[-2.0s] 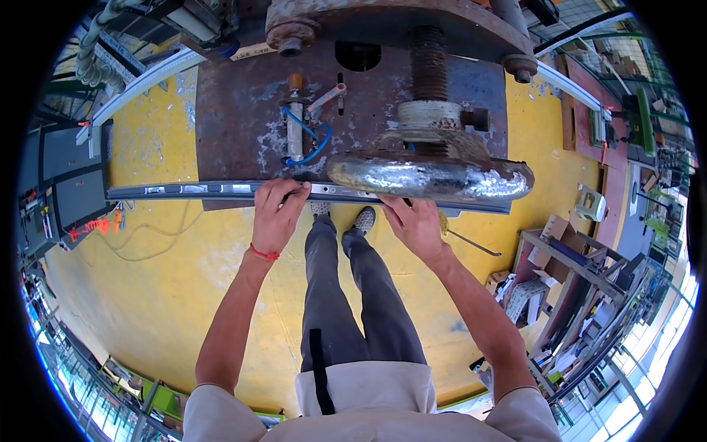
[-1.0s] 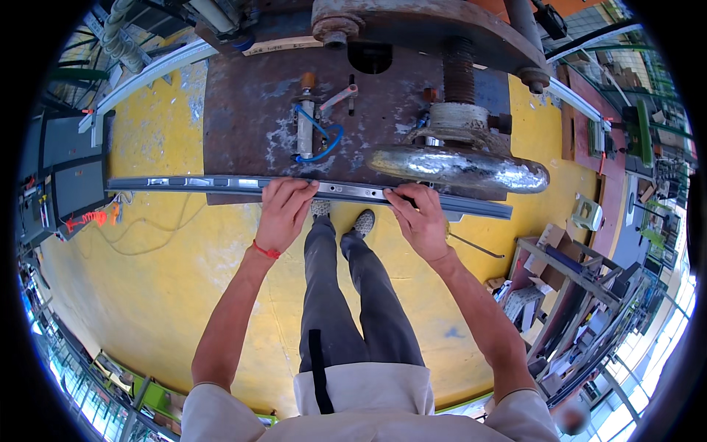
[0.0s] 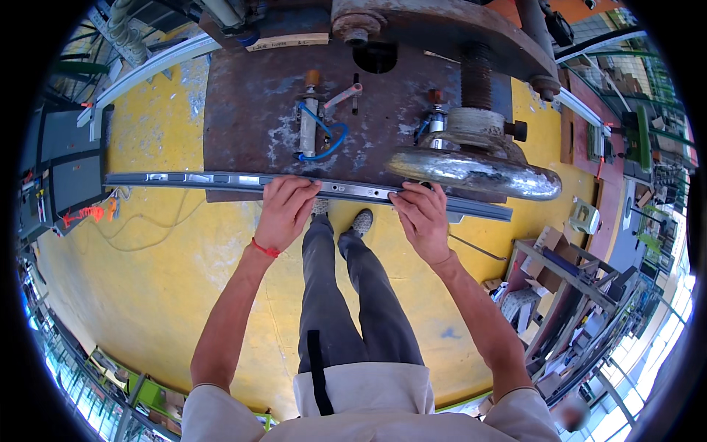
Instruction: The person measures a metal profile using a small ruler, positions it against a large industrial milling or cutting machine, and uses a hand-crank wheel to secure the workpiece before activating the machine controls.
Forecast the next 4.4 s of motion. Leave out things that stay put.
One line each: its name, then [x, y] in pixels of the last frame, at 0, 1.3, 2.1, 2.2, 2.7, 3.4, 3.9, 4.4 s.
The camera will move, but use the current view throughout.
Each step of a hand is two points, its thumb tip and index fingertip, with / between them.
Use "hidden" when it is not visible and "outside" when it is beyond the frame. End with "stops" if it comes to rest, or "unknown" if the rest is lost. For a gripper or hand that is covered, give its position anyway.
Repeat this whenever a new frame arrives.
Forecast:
long grey metal profile with printed white film: [316, 188] [327, 194] [323, 189] [321, 190] [322, 191] [321, 216] [320, 216] [319, 198]
left hand: [313, 200]/[319, 186] [308, 200]/[319, 188] [310, 201]/[322, 186] [309, 200]/[319, 185] [304, 200]/[319, 183] [311, 213]/[312, 206] [308, 213]/[309, 201] [308, 203]/[318, 192]

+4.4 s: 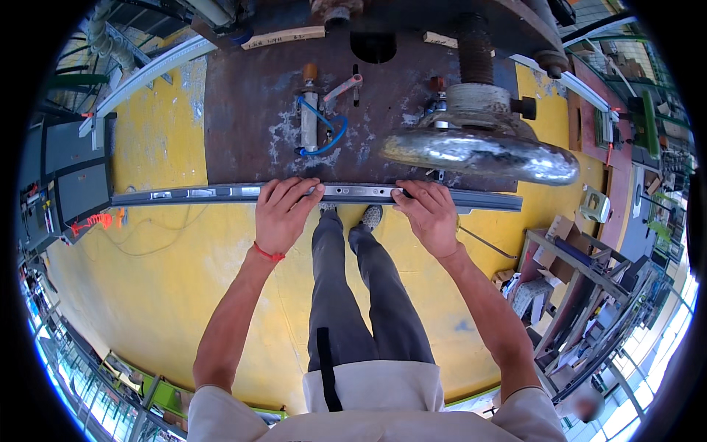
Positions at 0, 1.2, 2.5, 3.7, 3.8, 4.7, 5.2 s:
long grey metal profile with printed white film: [323, 194] [321, 194] [326, 185] [299, 182] stops
small silver lock body with faceplate strip: [358, 191] [358, 193] [365, 183] [339, 181] stops
pinkish clamp locking lever: [344, 87] [344, 87] [344, 87] [349, 110] hidden hidden hidden
left hand: [312, 201]/[320, 189] [315, 200]/[320, 190] [313, 195]/[325, 179] [331, 89]/[335, 82] [334, 91]/[339, 84] [332, 95]/[346, 92] [331, 91]/[344, 83]

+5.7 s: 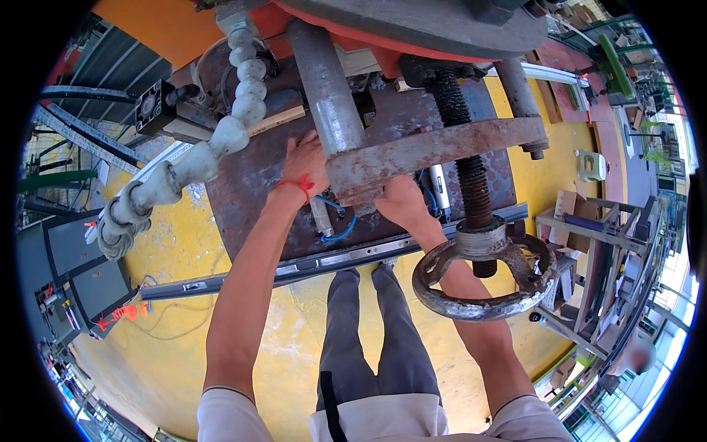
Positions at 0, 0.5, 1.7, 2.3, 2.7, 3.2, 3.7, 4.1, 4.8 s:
left hand: [338, 167]/[338, 151] [329, 165]/[333, 148] [337, 165]/[335, 150] [342, 163]/[340, 147] [328, 159]/[338, 147] [331, 169]/[338, 154] [351, 175]/[338, 150] [360, 176]/[354, 149] [358, 171]/[347, 144]
right hand: [377, 188]/[377, 176] [373, 182]/[378, 186] [359, 177]/[379, 169] [364, 179]/[382, 173] [367, 177]/[387, 173] [359, 178]/[378, 170] [365, 180]/[383, 171] [377, 180]/[391, 164] [372, 179]/[383, 174]

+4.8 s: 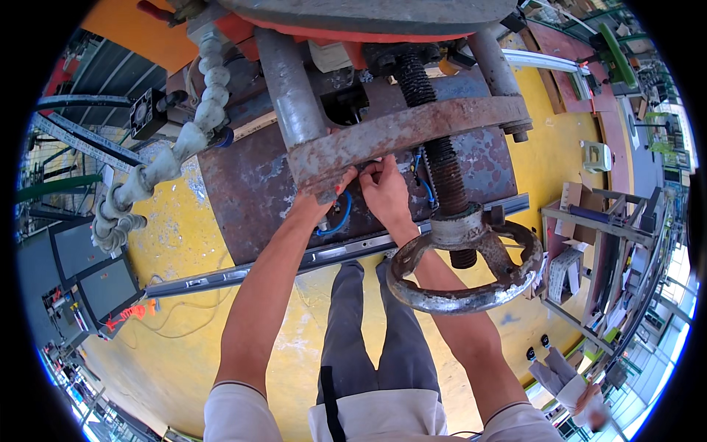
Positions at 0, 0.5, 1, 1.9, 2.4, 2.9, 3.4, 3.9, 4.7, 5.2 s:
pinkish clamp locking lever: [370, 165] hidden hidden hidden [354, 172] [340, 175] hidden hidden hidden hidden
left hand: [353, 167]/[341, 139] [351, 165]/[338, 146] [351, 167]/[338, 150] [347, 172]/[335, 142] [342, 166]/[338, 142] [323, 166]/[323, 150] [337, 177]/[328, 149] [318, 169]/[316, 142] [318, 152]/[317, 135] [324, 154]/[323, 141]
right hand: [367, 173]/[377, 168] [362, 177]/[372, 175] [372, 164]/[374, 165] [371, 161]/[372, 161] [359, 180]/[360, 180] [346, 185]/[346, 183] [360, 183]/[355, 177] [341, 160]/[343, 147] [333, 156]/[333, 144] [339, 164]/[341, 151]

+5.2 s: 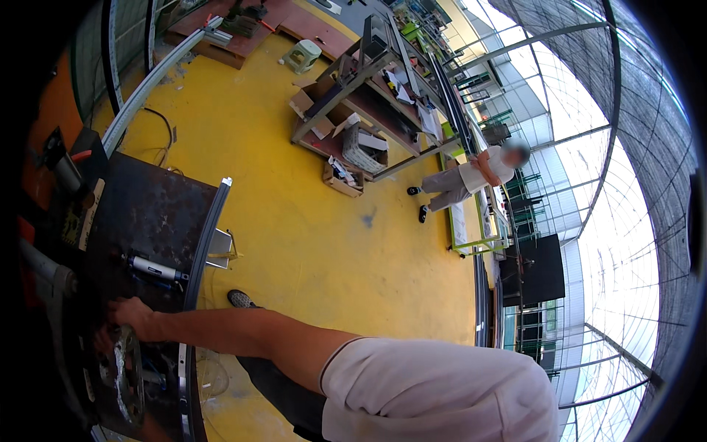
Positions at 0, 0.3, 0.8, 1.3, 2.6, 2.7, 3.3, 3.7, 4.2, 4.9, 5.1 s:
long grey metal profile with printed white film: [186, 348] [186, 348] [186, 348] [186, 348] [186, 348] [186, 348] [186, 348] [184, 360] [203, 386] [100, 370] [96, 376]
small silver lock body with faceplate strip: hidden hidden hidden hidden [177, 346] [176, 345] [176, 228] stops
left hand: [119, 332]/[109, 326] [120, 349]/[112, 345] [126, 342]/[116, 342] [115, 333]/[106, 332] [180, 376]/[176, 378] [180, 376]/[176, 377] [207, 356]/[201, 354] [187, 368]/[192, 356] [198, 420]/[193, 408] [119, 441]/[112, 428] [118, 436]/[115, 424]
right hand: [123, 332]/[115, 324] [127, 330]/[116, 324] [125, 337]/[114, 328] [127, 324]/[115, 312] [178, 313]/[182, 308] [178, 314]/[181, 308] [170, 193]/[178, 191] [218, 225]/[200, 220] [212, 204]/[186, 214] [125, 191]/[108, 184] [118, 204]/[102, 195]

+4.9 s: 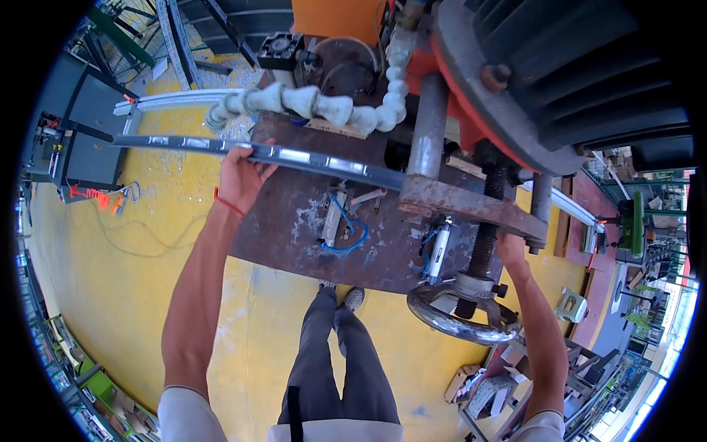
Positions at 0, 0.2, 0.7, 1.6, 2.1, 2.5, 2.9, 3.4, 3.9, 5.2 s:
long grey metal profile with printed white film: [342, 169] [330, 156] [320, 145] [331, 137] [315, 138] [322, 137] [338, 139] [342, 144] [322, 136] [321, 136]
left hand: [248, 145]/[261, 140] [248, 142]/[260, 144] [251, 137]/[252, 149] [245, 124]/[249, 132] [233, 134]/[239, 142] [293, 187]/[303, 167] [310, 169]/[317, 138] [303, 170]/[315, 137] [316, 161]/[320, 142] [251, 249]/[256, 224]
right hand: [498, 225]/[502, 204] [486, 217]/[492, 196] [485, 201]/[492, 184] [487, 203]/[494, 187] [469, 202]/[475, 185] [472, 208]/[477, 194] [468, 218]/[473, 191] [598, 145]/[598, 150] [611, 114]/[619, 118] [592, 161]/[592, 154]

